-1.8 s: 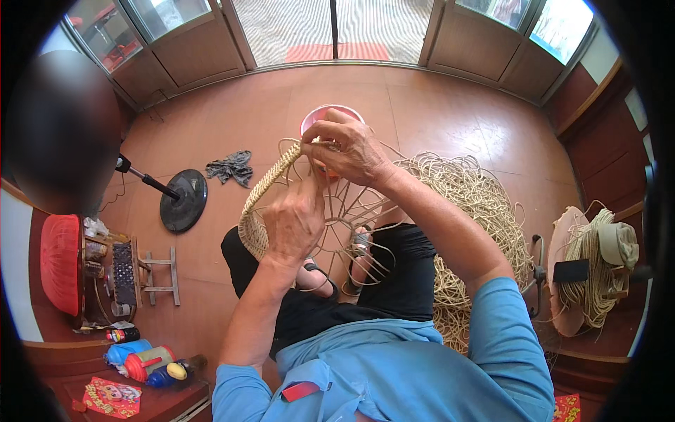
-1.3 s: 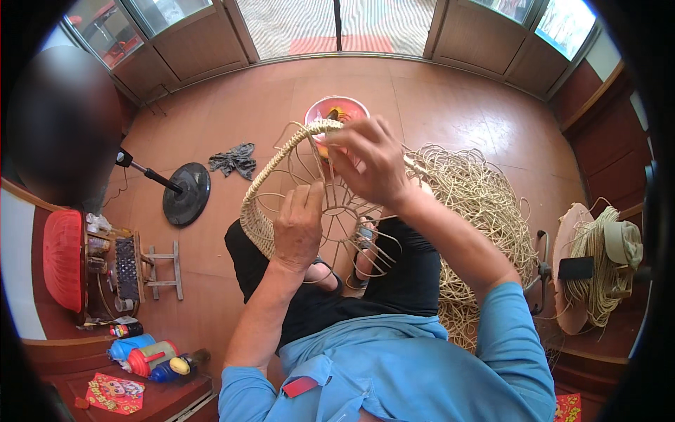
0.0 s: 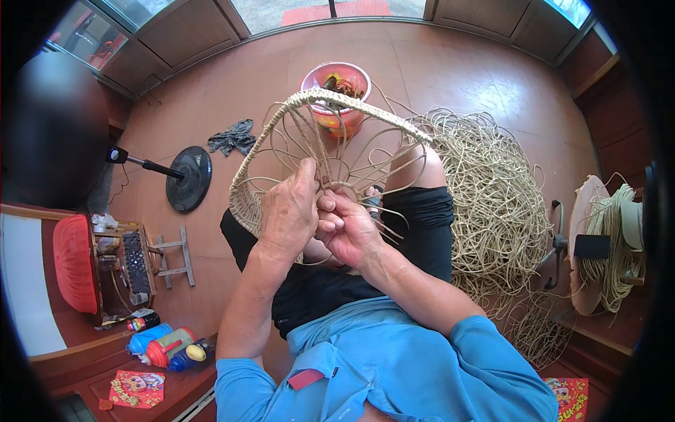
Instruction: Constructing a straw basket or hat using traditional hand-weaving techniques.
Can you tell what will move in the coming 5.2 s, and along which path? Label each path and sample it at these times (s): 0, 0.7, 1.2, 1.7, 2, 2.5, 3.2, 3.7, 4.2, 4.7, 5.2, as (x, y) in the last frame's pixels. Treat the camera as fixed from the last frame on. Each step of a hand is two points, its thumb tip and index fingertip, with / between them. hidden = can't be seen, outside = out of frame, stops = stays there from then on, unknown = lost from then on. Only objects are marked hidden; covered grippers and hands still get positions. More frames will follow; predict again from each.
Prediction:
strand of twisted straw cord: (323, 174) (347, 245) (394, 269) (369, 290) (353, 282) (256, 148) (339, 193) (332, 201) (300, 222) (296, 214) (337, 210)
left hand: (314, 183)/(309, 176) (338, 210)/(337, 202) (334, 207)/(346, 209) (331, 209)/(338, 215) (310, 196)/(326, 205) (229, 173)/(267, 168) (348, 205)/(336, 175) (325, 203)/(339, 219) (282, 225)/(302, 245) (271, 234)/(308, 262) (346, 202)/(336, 177)
right hand: (328, 189)/(330, 192) (365, 277)/(368, 292) (486, 282)/(496, 288) (398, 206)/(393, 197) (333, 187)/(327, 177) (337, 175)/(329, 171) (342, 179)/(329, 171) (339, 183)/(331, 173) (331, 182)/(332, 168) (332, 177)/(331, 170) (339, 179)/(330, 172)

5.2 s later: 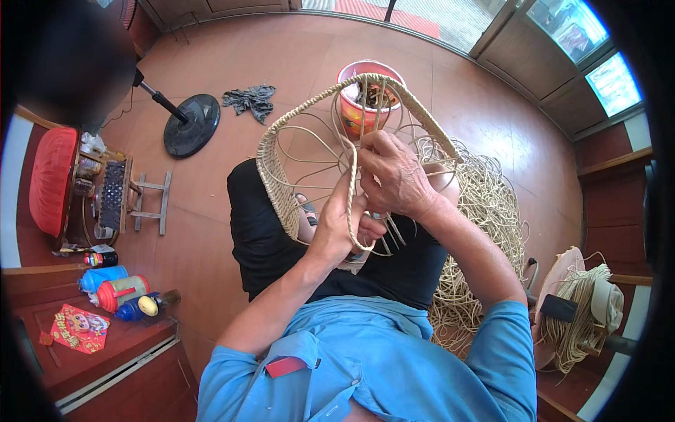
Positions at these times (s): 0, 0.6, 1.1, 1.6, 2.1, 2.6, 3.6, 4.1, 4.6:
strand of twisted straw cord: (350, 200) (320, 188) (208, 224) (349, 240) (378, 215) (350, 202) (274, 209) (356, 124) (388, 149)
left hand: (363, 195)/(358, 169) (348, 192)/(349, 219) (164, 266)/(200, 276) (352, 206)/(358, 234) (363, 188)/(371, 183) (346, 201)/(345, 227) (332, 141)/(326, 134) (327, 152)/(320, 157) (340, 173)/(337, 170)
right hand: (365, 171)/(360, 162) (362, 177)/(358, 164) (356, 167)/(361, 159) (357, 168)/(359, 163) (364, 171)/(361, 161) (359, 176)/(358, 163) (351, 166)/(358, 161) stops

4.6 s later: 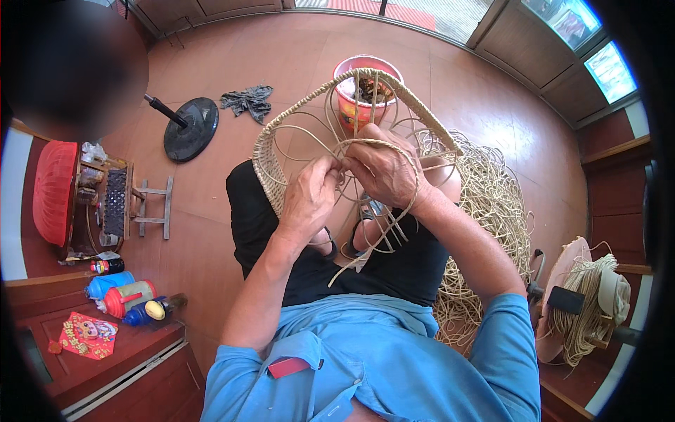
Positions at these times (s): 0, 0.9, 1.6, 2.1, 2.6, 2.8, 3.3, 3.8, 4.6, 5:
wire-frame basket with woven straw sides: (349, 161) (350, 158) (351, 158) (356, 148) (363, 108) (359, 109) (346, 178) (343, 172) (342, 169) (336, 169)
strand of twisted straw cord: (385, 145) (360, 215) (206, 189) (218, 166) (231, 51) (238, 48) (283, 141) (260, 139) (316, 147) (267, 165)
left hand: (337, 171)/(335, 168) (353, 216)/(348, 218) (134, 226)/(160, 244) (267, 190)/(253, 173) (243, 96)/(241, 80) (244, 87)/(242, 70) (273, 121)/(280, 107) (316, 170)/(318, 140) (331, 185)/(329, 178) (223, 162)/(221, 137)
right hand: (350, 163)/(354, 158) (358, 167)/(351, 157) (347, 168)/(346, 161) (338, 161)/(335, 150) (353, 102)/(353, 97) (360, 108)/(357, 101) (351, 179)/(345, 170) (357, 173)/(353, 159) (354, 169)/(354, 162) (341, 166)/(344, 160)

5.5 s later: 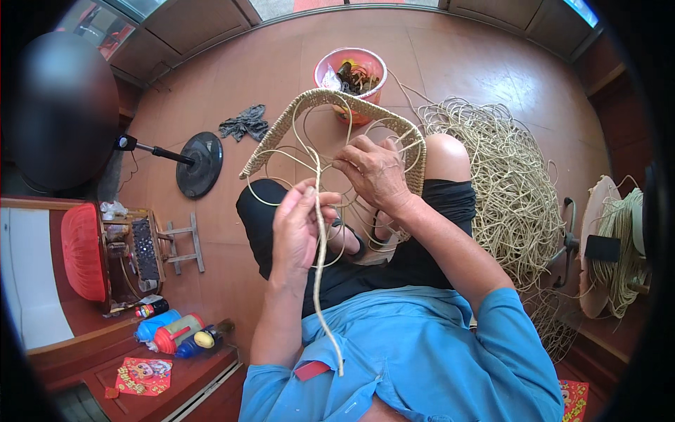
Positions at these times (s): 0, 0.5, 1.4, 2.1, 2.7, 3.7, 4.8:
strand of twisted straw cord: (322, 237) (345, 245) (197, 200) (333, 168) (303, 200) (240, 189) (331, 124)
left hand: (309, 187)/(316, 179) (345, 180)/(353, 181) (169, 225)/(199, 245) (343, 178)/(349, 175) (282, 215)/(296, 235) (324, 164)/(320, 157) (323, 89)/(316, 88)

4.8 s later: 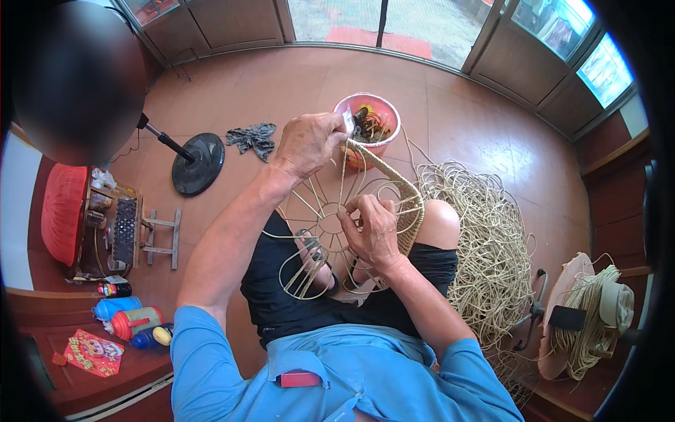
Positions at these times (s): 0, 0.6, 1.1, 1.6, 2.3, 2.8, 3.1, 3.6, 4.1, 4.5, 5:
wire-frame basket with woven straw sides: (340, 216) (339, 228) (350, 236) (359, 222) (345, 218) (350, 214) (349, 213) (348, 214) (344, 207) (322, 206) (337, 207)
strand of twisted straw cord: (344, 169) (353, 190) (362, 189) (335, 144) (346, 199) hidden hidden hidden hidden hidden hidden
left hand: (346, 135)/(340, 132) (353, 159)/(346, 152) (352, 181)/(346, 173) (335, 207)/(334, 196) (336, 184)/(332, 179) (328, 209)/(340, 186) (329, 220)/(349, 196) (334, 214)/(352, 197) (328, 229)/(334, 211) (348, 223)/(351, 204) (346, 199)/(351, 177)
right hand: (342, 216)/(352, 211) (356, 237)/(363, 234) (361, 197)/(379, 184) (347, 227)/(372, 220) (354, 223)/(363, 209) (356, 222)/(363, 210) (354, 221)/(364, 211) (357, 221)/(367, 213) (360, 210)/(367, 192) (360, 204)/(364, 186) (360, 202)/(364, 187)

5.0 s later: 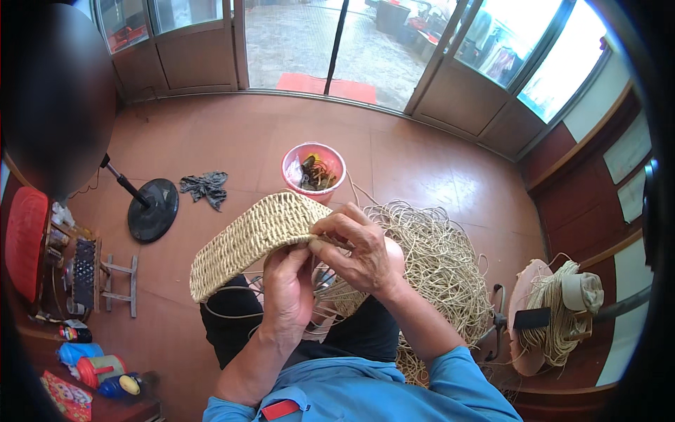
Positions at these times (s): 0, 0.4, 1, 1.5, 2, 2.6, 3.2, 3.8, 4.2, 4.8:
wire-frame basket with woven straw sides: (293, 251) (293, 251) (285, 254) (276, 254) (272, 260) (279, 258) (285, 258) (285, 263) stops
strand of twisted straw cord: hidden hidden hidden (310, 249) (312, 250) (326, 189) (338, 180) (298, 237) (296, 244) (290, 264)
left hand: (301, 244)/(304, 224) (299, 245)/(305, 227) (303, 242)/(309, 225) (333, 250)/(323, 227) (334, 243)/(326, 221) (308, 262)/(303, 263) (299, 270)/(297, 262) (282, 279)/(287, 266) (286, 281)/(283, 278) (286, 274)/(282, 271)
right hand: (314, 246)/(316, 232) (316, 245)/(317, 232) (317, 236)/(320, 225) (321, 230)/(323, 220) (325, 224)/(327, 216) (316, 213)/(321, 207) (313, 207)/(317, 204) (314, 211)/(313, 200) (308, 312)/(300, 286) (290, 291)/(286, 307)

